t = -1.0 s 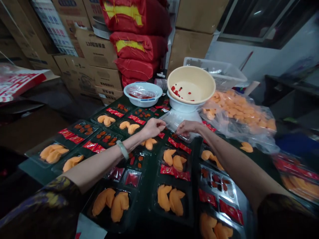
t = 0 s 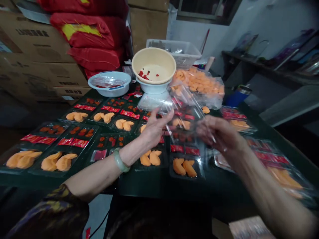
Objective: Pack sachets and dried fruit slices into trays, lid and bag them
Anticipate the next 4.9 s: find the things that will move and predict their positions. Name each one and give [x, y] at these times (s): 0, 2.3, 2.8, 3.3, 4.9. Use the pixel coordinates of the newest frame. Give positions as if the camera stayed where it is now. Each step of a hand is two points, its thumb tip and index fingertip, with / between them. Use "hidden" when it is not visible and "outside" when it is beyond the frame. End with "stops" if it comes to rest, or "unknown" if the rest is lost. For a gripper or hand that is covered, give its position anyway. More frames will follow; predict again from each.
tray of dried fruit and sachets: [185, 157] [185, 157] [185, 157] [192, 158] [191, 157]
clear plastic lid: [180, 113] [187, 160] [199, 160] [191, 155] [191, 155]
clear plastic lid: hidden hidden hidden [270, 153] [199, 112]
right hand: [205, 121]/[215, 130] [190, 154]/[191, 164] [209, 151]/[214, 156] outside [215, 110]/[221, 114]

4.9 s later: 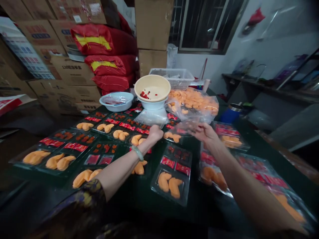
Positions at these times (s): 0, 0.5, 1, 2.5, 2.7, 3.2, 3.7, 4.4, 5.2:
tray of dried fruit and sachets: [173, 132] [173, 132] [173, 132] [185, 132] [187, 134] stops
clear plastic lid: [188, 127] [183, 128] [183, 132] [186, 131] stops
bunch of clear plastic lids: hidden hidden hidden [155, 116] [151, 116] [146, 108] [74, 133] [57, 159] [67, 148]
right hand: [197, 125]/[204, 128] [199, 128]/[205, 131] [191, 128]/[197, 130] [176, 124]/[175, 122] [162, 123]/[161, 124] [150, 95]/[155, 94] [89, 150]/[78, 155] [37, 169]/[59, 165] [65, 136]/[67, 135]

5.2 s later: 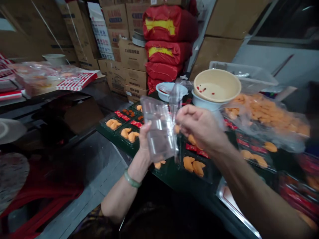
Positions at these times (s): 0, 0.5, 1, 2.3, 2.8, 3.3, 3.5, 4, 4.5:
tray of dried fruit and sachets: [199, 137] [199, 137] [199, 137] [241, 187] [244, 188] stops
bunch of clear plastic lids: [159, 129] [147, 124] [176, 115] [214, 144] [216, 150] [202, 147] [200, 146] [172, 123] [187, 137]
clear plastic lid: [176, 116] [200, 133] [198, 136] [242, 185] [245, 188] stops
left hand: [149, 122]/[165, 123] [134, 117]/[150, 116] [172, 106]/[179, 110] [211, 132]/[224, 140] [206, 139]/[214, 165] [185, 134]/[198, 164] [191, 136]/[200, 160] [174, 120]/[176, 122] [195, 137]/[193, 134]
right hand: [176, 121]/[179, 122] [211, 132]/[218, 133] [213, 135]/[211, 139] [253, 180]/[264, 176] [209, 159]/[215, 169] [195, 151]/[202, 163] [193, 150]/[201, 161] [218, 158]/[226, 162] [213, 156]/[215, 153]

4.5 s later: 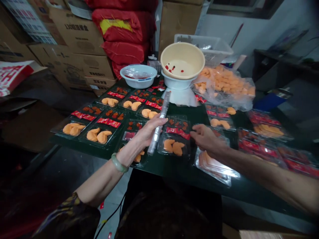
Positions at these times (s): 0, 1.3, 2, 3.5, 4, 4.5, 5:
bunch of clear plastic lids: [159, 123] [157, 101] [152, 126] [127, 138] [138, 142] [134, 139] [123, 143]
clear plastic lid: [175, 135] [176, 129] [181, 121] stops
left hand: [166, 120]/[166, 118] [158, 93]/[163, 98] [143, 119]/[155, 140] unknown
right hand: [188, 134]/[189, 130] [170, 148]/[172, 127] [142, 132]/[152, 137] [116, 137]/[126, 144] [124, 138]/[136, 147] [129, 136]/[133, 137] [199, 106]/[212, 105]

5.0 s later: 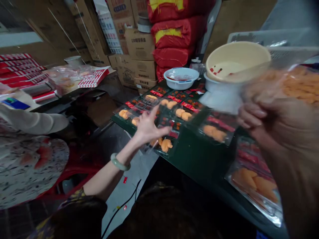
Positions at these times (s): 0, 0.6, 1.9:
bunch of clear plastic lids: [157, 131] [165, 133] [169, 139]
clear plastic lid: [259, 90] [269, 108] [186, 105]
left hand: [170, 133]/[159, 111] [182, 139]/[171, 121] [171, 101]/[170, 95]
right hand: [250, 108]/[269, 109] [270, 122]/[289, 125] [202, 102]/[208, 104]

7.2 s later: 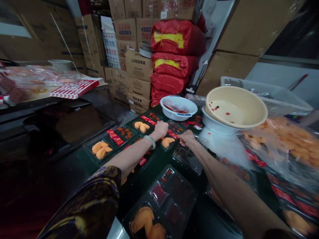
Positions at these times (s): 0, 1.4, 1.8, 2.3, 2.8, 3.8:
bunch of clear plastic lids: [189, 154] [207, 144] [196, 175] [173, 180] [97, 142] [108, 169]
clear plastic lid: hidden hidden hidden hidden [190, 137] [159, 145]
left hand: [167, 130]/[166, 128] [209, 126]/[212, 141] [176, 138]/[196, 168] [178, 162]/[182, 167] [79, 133]/[116, 122] [113, 180]/[122, 145]
right hand: [177, 133]/[178, 135] [204, 125]/[212, 134] [195, 155]/[203, 165] [168, 179]/[179, 175] [218, 140]/[230, 144] unknown

